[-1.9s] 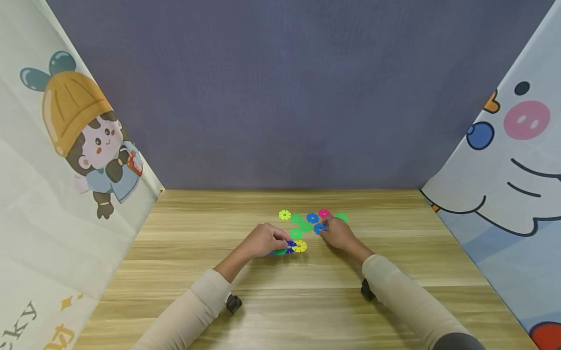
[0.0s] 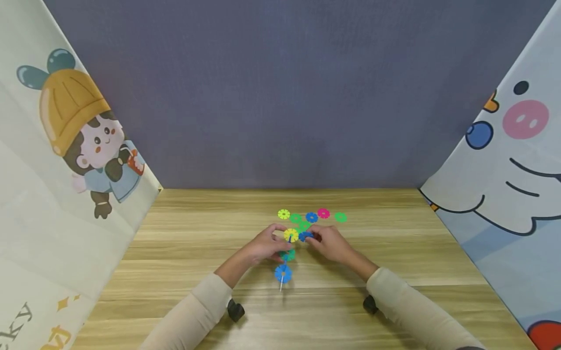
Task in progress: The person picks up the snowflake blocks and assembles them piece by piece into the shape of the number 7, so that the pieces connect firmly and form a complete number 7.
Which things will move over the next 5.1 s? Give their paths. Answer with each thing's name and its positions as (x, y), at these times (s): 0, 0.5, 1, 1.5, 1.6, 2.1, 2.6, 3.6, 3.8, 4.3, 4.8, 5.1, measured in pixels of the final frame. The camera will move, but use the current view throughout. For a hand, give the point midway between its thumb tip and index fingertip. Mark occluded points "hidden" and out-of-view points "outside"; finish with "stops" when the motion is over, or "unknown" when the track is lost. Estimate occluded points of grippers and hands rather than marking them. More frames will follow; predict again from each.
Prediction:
chain of connected multicolored snowflake blocks: (288, 256) (290, 251) (287, 251) (289, 254) (288, 254) (290, 255) (288, 254) (282, 257) (280, 258) stops
blue snowflake block: (305, 235) (306, 235) (304, 236) (303, 236) (303, 236) (301, 236) (300, 235) (297, 236) (294, 236) (289, 238) stops
right hand: (309, 242) (310, 241) (308, 242) (306, 243) (306, 243) (304, 241) (302, 241) (296, 241) (296, 242) (309, 232) (307, 227) (307, 227)

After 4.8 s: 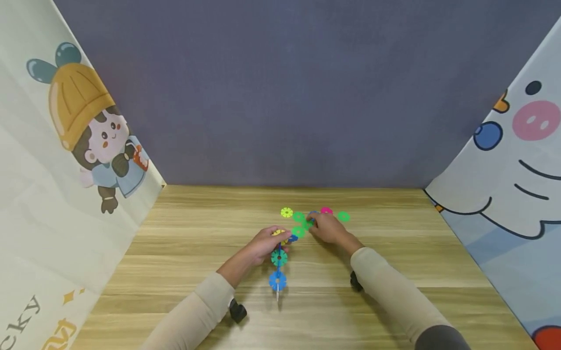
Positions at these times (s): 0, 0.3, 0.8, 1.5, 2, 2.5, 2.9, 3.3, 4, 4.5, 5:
green snowflake block: (308, 225) (308, 224) (311, 223) (312, 232) (308, 236) (307, 236) (305, 237) (303, 237) stops
right hand: (311, 227) (310, 226) (315, 225) (317, 238) (312, 243) (311, 242) (310, 242) (309, 242) (305, 242) (308, 242) (319, 226)

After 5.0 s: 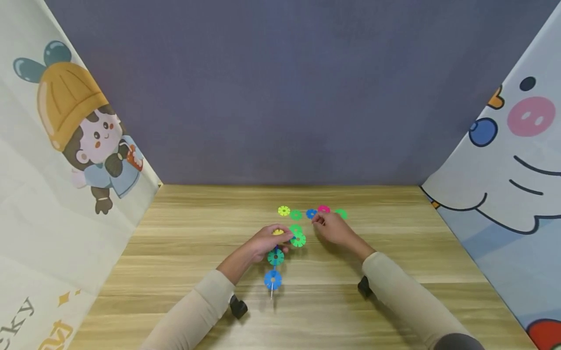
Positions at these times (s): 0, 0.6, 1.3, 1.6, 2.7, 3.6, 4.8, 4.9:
blue snowflake block: (311, 214) (312, 214) (312, 213) (313, 213) (311, 236) stops
right hand: (316, 225) (316, 214) (314, 214) (318, 216) (313, 241) stops

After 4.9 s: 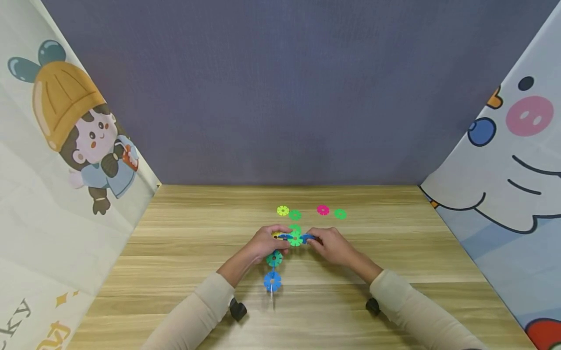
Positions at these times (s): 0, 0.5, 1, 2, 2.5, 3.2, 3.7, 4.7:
green snowflake block: (340, 214) (340, 214) (340, 214) (339, 214) (338, 215) (334, 224) (322, 232) (314, 236)
right hand: (308, 243) (304, 241) (306, 239) (342, 208) (344, 216) (339, 223) (328, 231) (318, 235)

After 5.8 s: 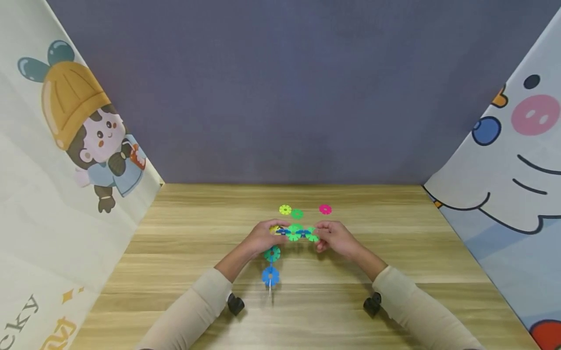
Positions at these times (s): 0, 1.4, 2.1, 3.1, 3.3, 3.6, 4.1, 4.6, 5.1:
chain of connected multicolored snowflake blocks: (273, 254) (264, 262) stops
blue snowflake block: (303, 233) (295, 237) (288, 239) stops
green snowflake block: (312, 234) (303, 239) stops
pink snowflake block: (325, 209) (325, 209) (325, 209) (325, 208) (325, 209) (325, 209) (328, 211) (321, 225) (314, 235)
left hand: (292, 234) (303, 241) (296, 244) (296, 243) (296, 244) (294, 244) (295, 244) stops
right hand: (315, 234) (306, 237) (315, 225) (331, 209) (330, 210) (330, 210) (332, 217) (325, 230) (319, 241)

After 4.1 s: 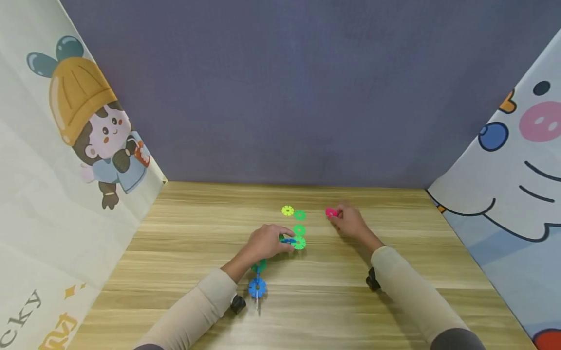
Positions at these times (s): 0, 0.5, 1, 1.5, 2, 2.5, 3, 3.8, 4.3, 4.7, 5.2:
pink snowflake block: (331, 213) (324, 227) (317, 237) (314, 238) (313, 233) (307, 233) (307, 235) (305, 238) stops
right hand: (335, 219) (328, 232) (322, 243) (315, 244) (314, 240) (309, 239) (309, 242) (311, 229) stops

